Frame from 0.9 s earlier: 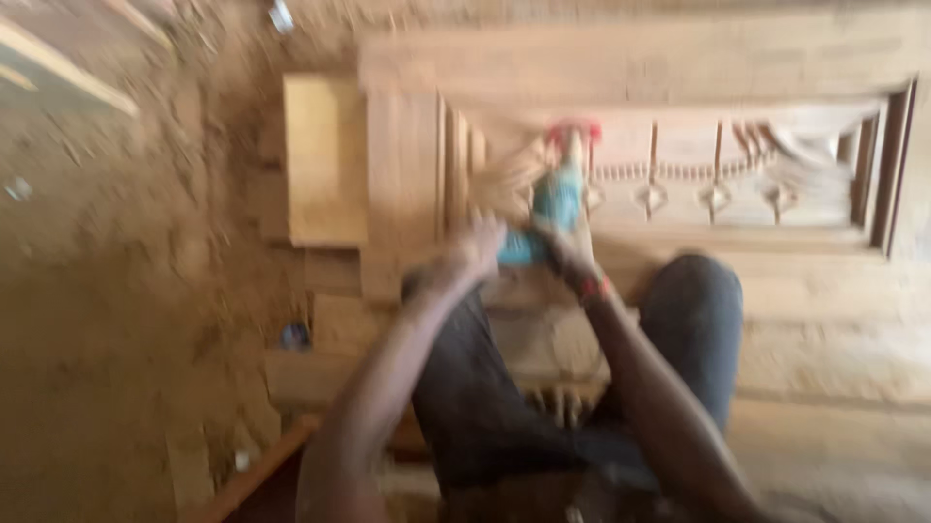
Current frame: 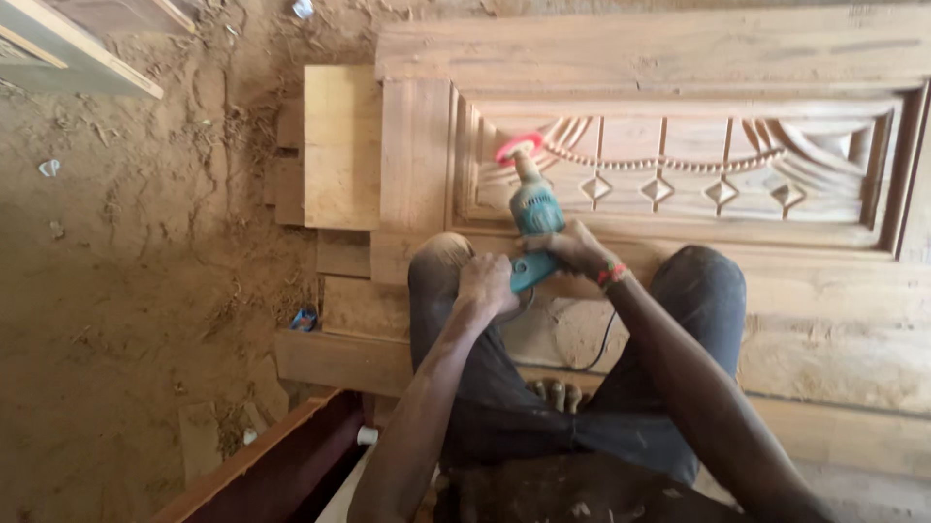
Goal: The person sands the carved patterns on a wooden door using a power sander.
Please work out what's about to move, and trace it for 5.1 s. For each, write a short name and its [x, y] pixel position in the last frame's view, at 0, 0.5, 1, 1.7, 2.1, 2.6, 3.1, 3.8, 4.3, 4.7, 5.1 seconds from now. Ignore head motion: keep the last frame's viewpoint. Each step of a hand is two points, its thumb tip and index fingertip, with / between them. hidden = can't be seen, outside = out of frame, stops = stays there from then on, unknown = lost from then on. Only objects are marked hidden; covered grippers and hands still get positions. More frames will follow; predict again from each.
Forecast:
teal power sander with red disc: [535, 212] [541, 194] [560, 243] [564, 248] [521, 242] [534, 248] [526, 242] [621, 220] [679, 184] [688, 175] [684, 170]
left hand: [511, 293]/[504, 279] [528, 283]/[515, 265] [553, 338]/[542, 321] [534, 328]/[521, 305] [470, 316]/[470, 293] [484, 315]/[485, 297] [474, 312]/[477, 296] [567, 280]/[543, 263] [511, 194]/[495, 197] [494, 178]/[498, 199] [509, 201]/[501, 194]
right hand: [526, 241]/[539, 255] [535, 229]/[554, 240] [557, 281]/[578, 278] [547, 280]/[569, 292] [504, 266]/[515, 289] [513, 269]/[526, 291] [509, 266]/[513, 283] [599, 263]/[608, 254] [646, 217]/[650, 206] [654, 206]/[655, 198] [650, 202]/[652, 195]

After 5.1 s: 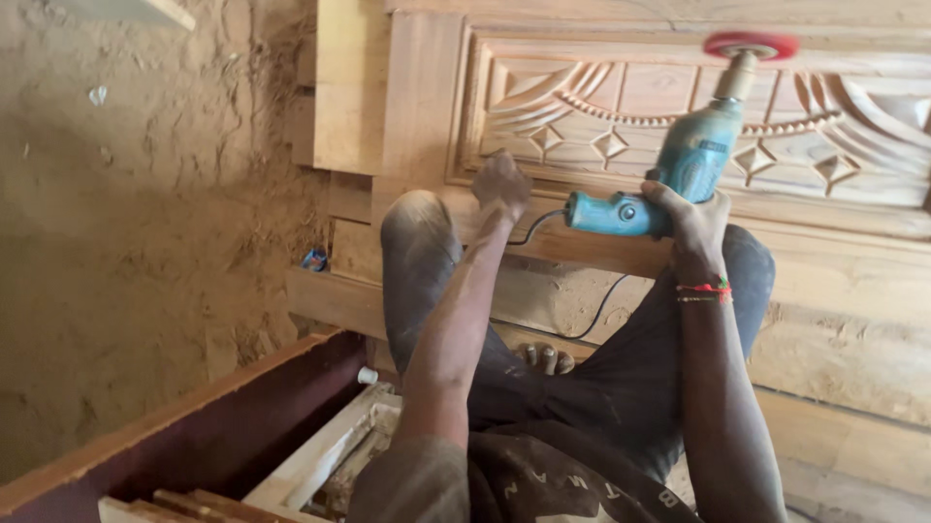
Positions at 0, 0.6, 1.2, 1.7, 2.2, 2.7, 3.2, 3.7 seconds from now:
teal power sander with red disc: [695, 153] [621, 180] [483, 214] [490, 208] [491, 164] [508, 171] [542, 172] [559, 188]
left hand: [514, 168]/[508, 160] [568, 272]/[550, 238] [461, 289]/[460, 275] [476, 288]/[475, 276] [478, 245]/[479, 231] [486, 252]/[488, 243] [510, 254]/[512, 219] [540, 272]/[538, 229]
right hand: [650, 185]/[657, 178] [592, 218]/[597, 211] [468, 242]/[471, 244] [472, 239]/[489, 240] [473, 197]/[481, 198] [491, 205]/[515, 184] [520, 208]/[540, 209] [537, 219]/[549, 214]

